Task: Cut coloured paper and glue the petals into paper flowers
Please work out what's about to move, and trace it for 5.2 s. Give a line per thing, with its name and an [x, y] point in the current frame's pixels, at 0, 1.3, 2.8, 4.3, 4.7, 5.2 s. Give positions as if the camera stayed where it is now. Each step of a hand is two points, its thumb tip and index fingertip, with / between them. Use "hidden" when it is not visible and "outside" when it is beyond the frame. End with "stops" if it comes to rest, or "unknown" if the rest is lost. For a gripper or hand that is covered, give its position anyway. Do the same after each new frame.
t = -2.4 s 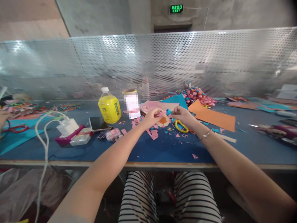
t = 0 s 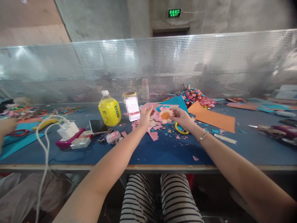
right hand: [168, 118]/[169, 112] [168, 118]/[167, 111] [171, 116]/[172, 110] stops

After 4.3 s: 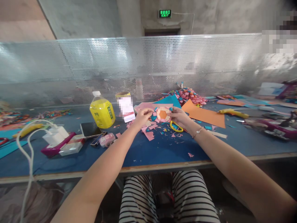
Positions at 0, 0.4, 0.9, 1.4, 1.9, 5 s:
left hand: [152, 113]/[154, 113] [153, 113]/[154, 113] [154, 113]/[153, 110] [155, 115]/[152, 110] [143, 109]/[143, 110] unknown

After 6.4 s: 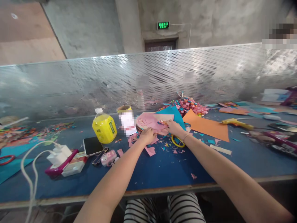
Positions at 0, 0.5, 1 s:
pink paper flower with orange centre: [165, 124] [160, 145] [159, 148]
right hand: [167, 128]/[165, 123] [171, 144]/[165, 142] [175, 126]/[174, 129]

